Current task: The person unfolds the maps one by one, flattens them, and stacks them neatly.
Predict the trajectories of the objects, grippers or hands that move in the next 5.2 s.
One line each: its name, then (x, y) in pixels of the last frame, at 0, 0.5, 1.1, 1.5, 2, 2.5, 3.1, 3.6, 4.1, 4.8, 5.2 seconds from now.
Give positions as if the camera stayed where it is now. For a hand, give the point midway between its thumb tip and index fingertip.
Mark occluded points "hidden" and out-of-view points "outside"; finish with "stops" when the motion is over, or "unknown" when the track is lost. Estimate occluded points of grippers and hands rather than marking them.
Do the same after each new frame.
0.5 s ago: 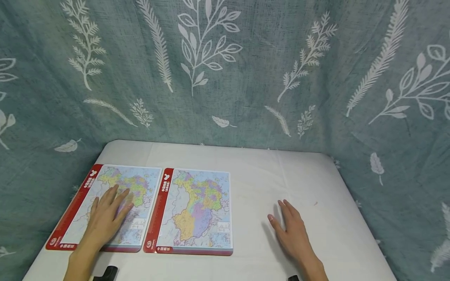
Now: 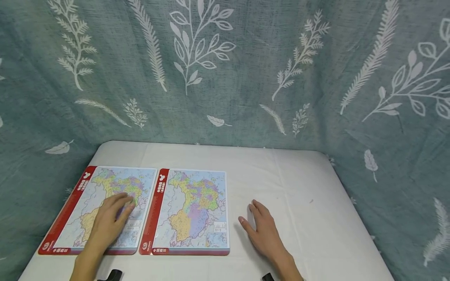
red-edged folding map: (188, 210) (188, 210) (188, 210) (188, 211) (188, 210) (193, 205) (211, 199) (223, 200) (234, 204) (242, 205) (247, 205)
left hand: (143, 199) (156, 203) (159, 208) stops
right hand: (249, 208) (236, 210) (228, 216) (229, 214) (227, 212) (236, 206) (263, 204) (290, 204) (312, 209) (329, 211) (339, 213)

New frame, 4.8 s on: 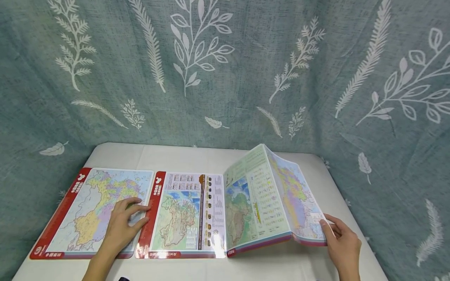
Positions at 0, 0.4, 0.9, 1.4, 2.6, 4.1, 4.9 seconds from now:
red-edged folding map: (239, 208) (243, 208) (247, 210) (249, 212) stops
left hand: (158, 210) (158, 210) (158, 210) (157, 210) (157, 211) (147, 207) (129, 205)
right hand: (325, 214) (335, 216) (344, 220) (351, 223) (360, 227) (271, 205) (227, 208)

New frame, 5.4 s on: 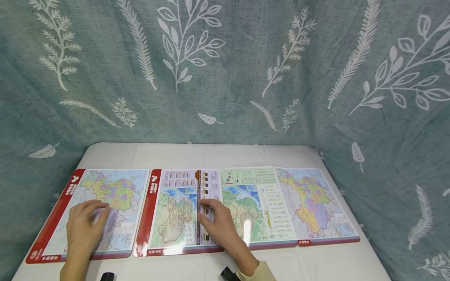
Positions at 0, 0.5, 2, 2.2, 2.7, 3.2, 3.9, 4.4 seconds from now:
red-edged folding map: (93, 212) (93, 212) (93, 212) (93, 212) (93, 212) (92, 212) (97, 214) (107, 212)
left hand: (116, 205) (102, 206) (81, 214) (81, 214) (80, 213) (81, 213) (82, 213) (88, 212)
right hand: (206, 206) (188, 208) (150, 219) (144, 224) (142, 224) (143, 221) (142, 221) (150, 217)

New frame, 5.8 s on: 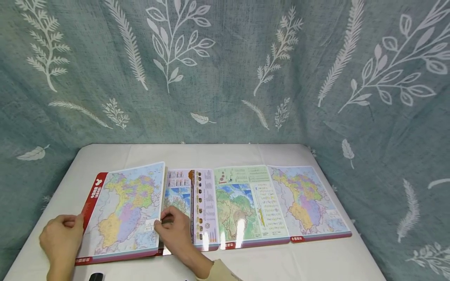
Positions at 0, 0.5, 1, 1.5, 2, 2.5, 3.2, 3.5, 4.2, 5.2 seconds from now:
red-edged folding map: (122, 212) (134, 213) (141, 211) (149, 211) (157, 210) (169, 210) stops
left hand: (87, 214) (98, 212) (109, 211) (118, 212) (129, 210) (137, 213) (144, 210) (147, 209) (146, 209) (148, 212)
right hand: (166, 218) (177, 217) (186, 215) (194, 214) (201, 214) (213, 213) (220, 210) (221, 209) (216, 213) (214, 218)

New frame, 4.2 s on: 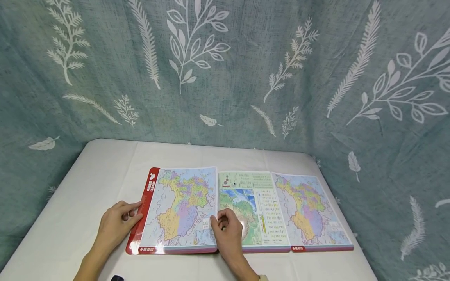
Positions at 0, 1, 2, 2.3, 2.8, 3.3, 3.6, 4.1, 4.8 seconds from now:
red-edged folding map: (176, 208) (176, 209) (179, 204) (185, 203) (199, 201) (214, 201) (220, 201) (225, 202) (231, 203)
right hand: (219, 215) (216, 220) (222, 236) (234, 232) (255, 228) (278, 224) (287, 222) (296, 222) (308, 225)

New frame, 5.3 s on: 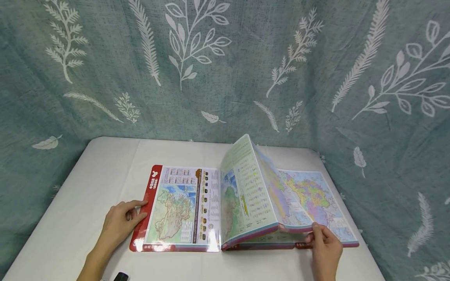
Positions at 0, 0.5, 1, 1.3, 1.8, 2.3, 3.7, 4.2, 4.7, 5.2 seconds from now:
red-edged folding map: (235, 201) (237, 203) (239, 204) (240, 204) (243, 206) stops
right hand: (314, 222) (321, 223) (325, 224) (328, 224) (336, 227) (354, 233) (364, 235) (361, 235) stops

